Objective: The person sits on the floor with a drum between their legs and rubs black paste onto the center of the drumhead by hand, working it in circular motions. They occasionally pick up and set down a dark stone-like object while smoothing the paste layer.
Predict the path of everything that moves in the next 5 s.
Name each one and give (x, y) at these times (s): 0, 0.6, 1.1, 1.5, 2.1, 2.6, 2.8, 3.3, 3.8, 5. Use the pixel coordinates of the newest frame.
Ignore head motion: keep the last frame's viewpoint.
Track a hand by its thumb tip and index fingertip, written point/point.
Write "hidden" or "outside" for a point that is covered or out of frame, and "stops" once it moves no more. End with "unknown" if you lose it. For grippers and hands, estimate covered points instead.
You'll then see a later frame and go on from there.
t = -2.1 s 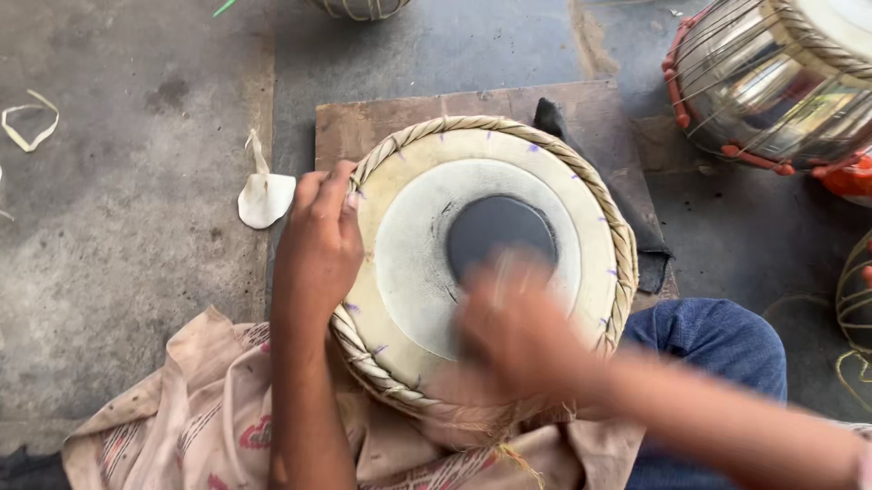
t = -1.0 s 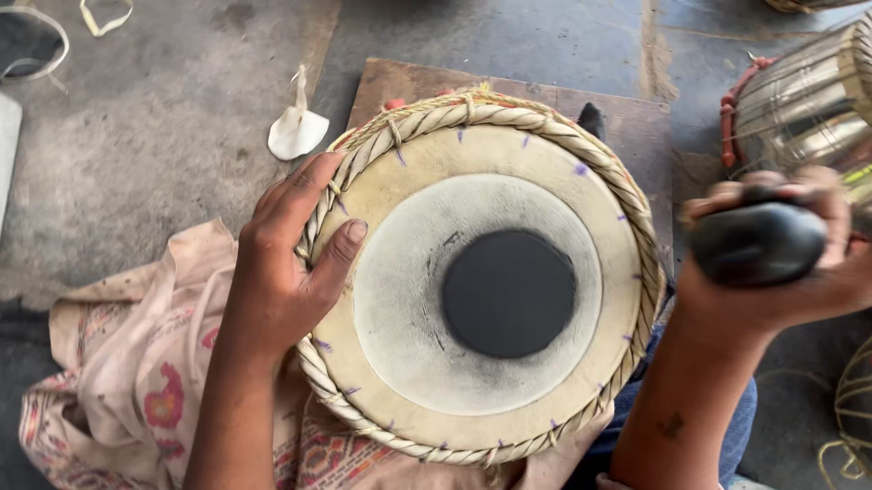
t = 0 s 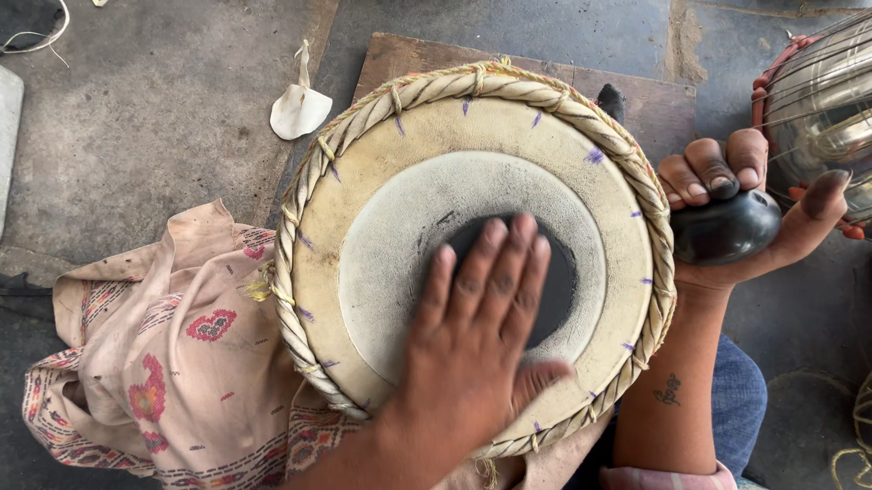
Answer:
tabla drum with braided rim and black center: (474, 259) (480, 255) (480, 249) (484, 247) (487, 241) (489, 247) (490, 248) (487, 237) (478, 225) (481, 207)
smooth black polishing stone: (723, 227) (721, 219) (721, 211) (723, 207) (721, 202) (722, 210) (720, 216) (698, 204) (687, 202) hidden
left hand: (578, 357)/(544, 239) (538, 324)/(500, 220) (600, 342)/(549, 225) (512, 404)/(506, 337) (510, 406)/(508, 359) (538, 367)/(573, 297) (565, 368)/(597, 304) (588, 357)/(604, 265) (550, 327)/(571, 230) (552, 140)/(535, 146)
right hand: (835, 185)/(741, 202) (833, 186)/(737, 205) (828, 174)/(734, 196) (827, 169)/(740, 186) (817, 166)/(741, 185) (825, 177)/(739, 194) (826, 189)/(738, 205) (790, 175)/(718, 194) (773, 161)/(705, 182) (613, 168)/(647, 140)

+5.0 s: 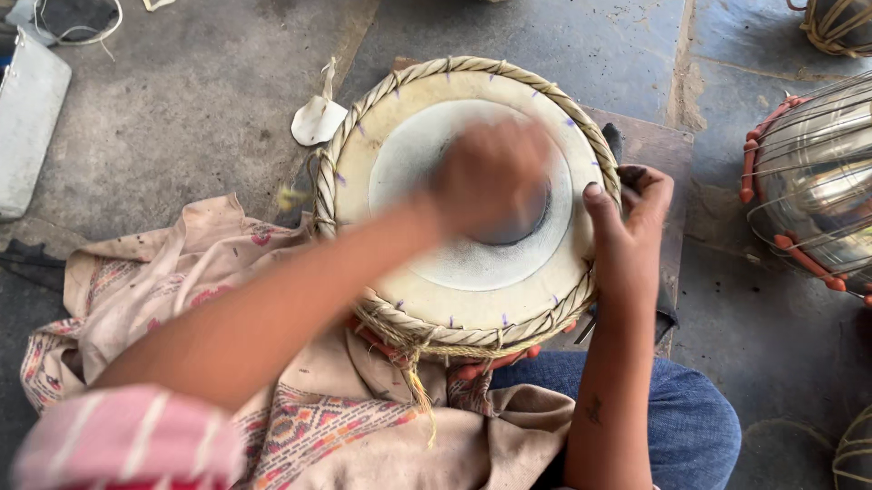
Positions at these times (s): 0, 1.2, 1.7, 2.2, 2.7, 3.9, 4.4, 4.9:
left hand: (537, 161)/(520, 164) (560, 250)/(544, 233) (523, 127)/(504, 104) (595, 299)/(592, 265) (581, 41)/outside (585, 194)/(581, 139) (583, 237)/(574, 186) (512, 89)/(479, 48)
right hand: (591, 193)/(624, 171) (599, 207)/(655, 178) (601, 205)/(662, 176) (599, 212)/(668, 191) (608, 205)/(685, 176) (597, 153)/(584, 116) (601, 173)/(596, 134) (608, 182)/(610, 144)

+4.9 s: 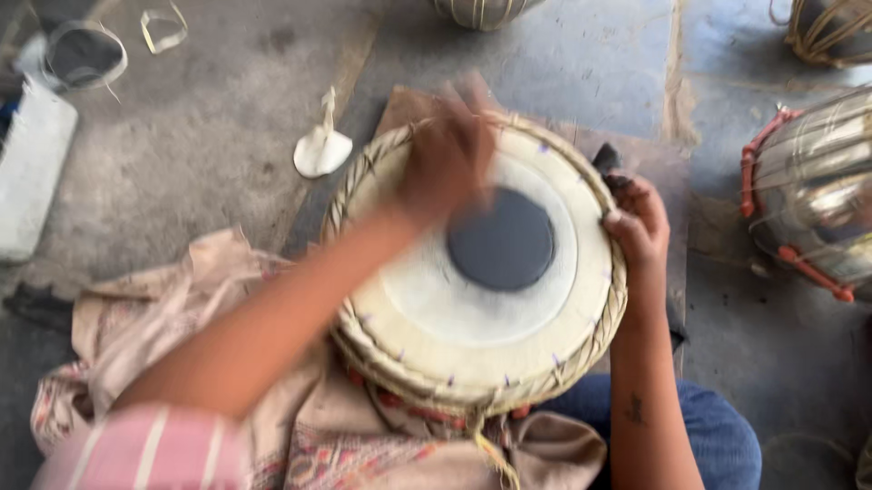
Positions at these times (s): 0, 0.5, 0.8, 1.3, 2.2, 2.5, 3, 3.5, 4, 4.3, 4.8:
smooth black polishing stone: hidden hidden hidden (549, 352) hidden hidden (543, 152) (552, 144) (562, 135) (526, 184) (549, 171)
left hand: (511, 140)/(476, 103) (605, 341)/(586, 291) (636, 374)/(608, 322) (460, 215)/(423, 150) (399, 201)/(391, 154) (399, 198)/(390, 153) (402, 191)/(390, 145) (378, 181)/(385, 142) (388, 178)/(386, 143) (381, 178)/(387, 150) (371, 180)/(378, 147)
right hand: (613, 222)/(612, 183) (626, 227)/(624, 183) (628, 237)/(629, 192) (542, 338)/(557, 317) (403, 378)/(431, 355) (404, 376)/(432, 354) (494, 171)/(523, 169) (418, 364)/(441, 342) (490, 187)/(514, 182) (491, 202)/(516, 194) (412, 359)/(431, 336)

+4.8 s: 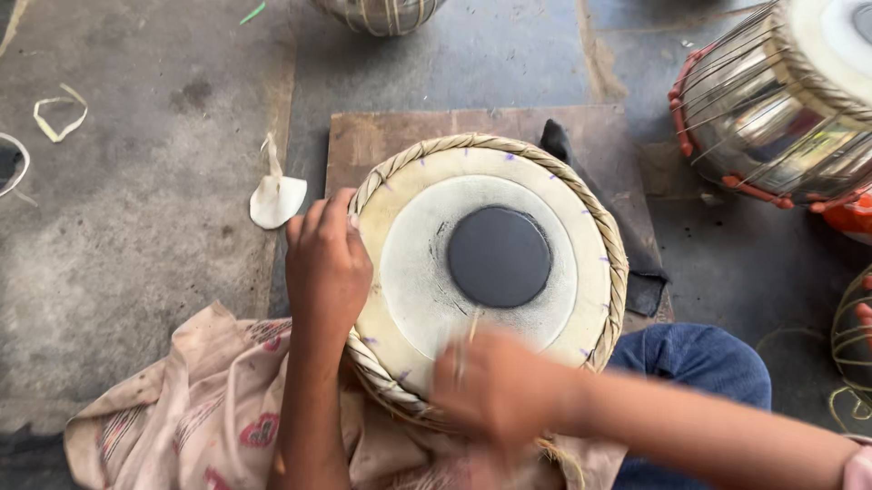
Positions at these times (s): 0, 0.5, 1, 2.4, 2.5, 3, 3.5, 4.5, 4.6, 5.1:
tabla drum with braided rim and black center: (482, 283) (489, 282) (485, 287) (486, 284) (488, 281) (489, 282) (490, 283) (483, 281) (483, 281) (459, 268)
smooth black polishing stone: (526, 174) (544, 155) (464, 340) (477, 312) (476, 356) (557, 139) (531, 203) (472, 347) (470, 322) hidden
left hand: (349, 226)/(346, 191) (356, 220)/(353, 186) (352, 228)/(349, 193) (406, 230)/(358, 191) (410, 227)/(360, 181) (404, 223)/(357, 175) (395, 237)/(349, 195) (420, 236)/(389, 188) (456, 258)/(443, 212) (506, 239)/(502, 219)
right hand: (450, 401)/(461, 371) (504, 179)/(524, 168) (451, 348)/(464, 323) (479, 252)/(491, 232) (479, 299)/(485, 278) (527, 152)/(529, 142) (457, 359)/(445, 318) (441, 359)/(444, 282) (454, 318)/(459, 261) (580, 203)/(576, 181)

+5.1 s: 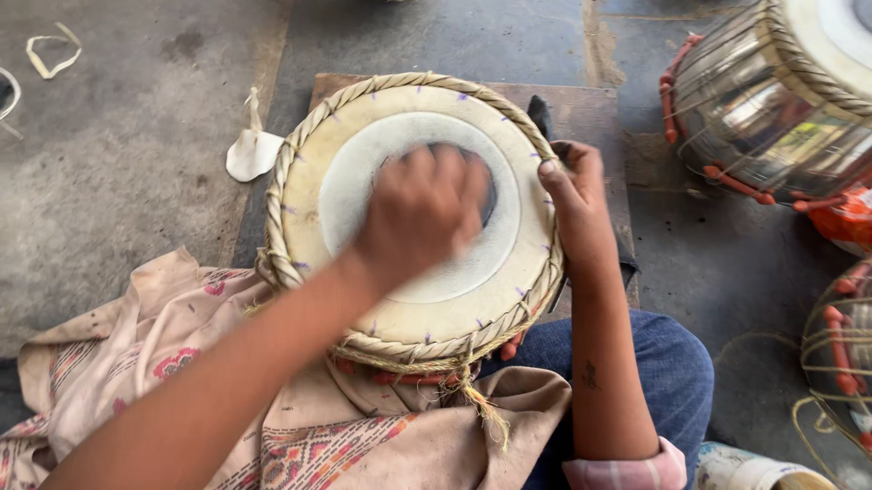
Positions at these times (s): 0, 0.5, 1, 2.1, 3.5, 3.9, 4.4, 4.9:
left hand: (462, 197)/(457, 174) (410, 60)/(397, 24) (535, 262)/(543, 231) (541, 233)/(548, 200) (483, 160)/(476, 123) (429, 68)/(411, 30) (548, 255)/(551, 220) (452, 63)/(433, 22)
right hand: (547, 168)/(548, 149) (553, 170)/(551, 147) (543, 200)/(546, 147) (546, 194)/(542, 145) (544, 189)/(541, 160) (545, 190)/(545, 159) (545, 199)/(545, 171) (546, 198)/(561, 162)

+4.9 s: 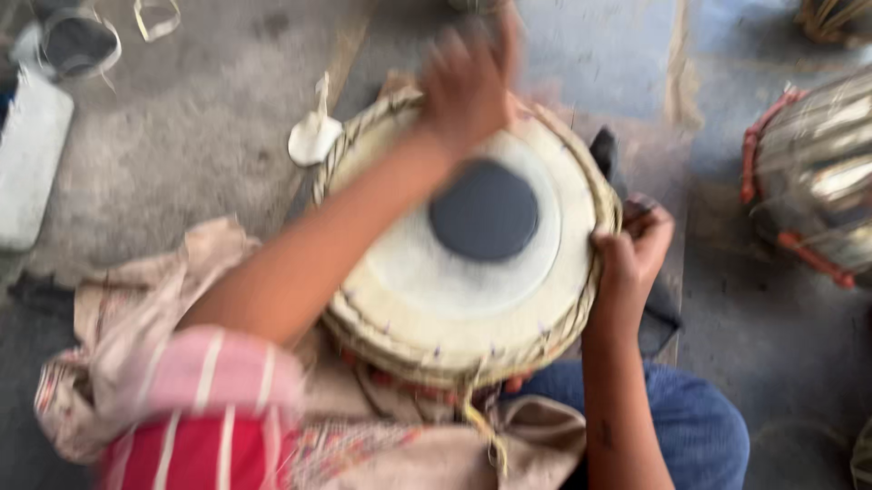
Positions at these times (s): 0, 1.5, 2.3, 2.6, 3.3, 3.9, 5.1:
tabla drum with braided rim and black center: (467, 245) (457, 238) (451, 250) (445, 253) (452, 245) (452, 247) (461, 244)
left hand: (536, 82)/(525, 37) (578, 327)/(587, 286) (521, 169)/(512, 122) (547, 255)/(548, 210) (558, 298)/(552, 251) (562, 303)/(559, 279) (536, 130)/(525, 80)
right hand: (605, 236)/(629, 202) (602, 250)/(641, 208) (603, 231)/(613, 201) (599, 229)/(609, 199) (598, 240)/(626, 205) (605, 242)/(624, 204) (612, 245)/(647, 206)

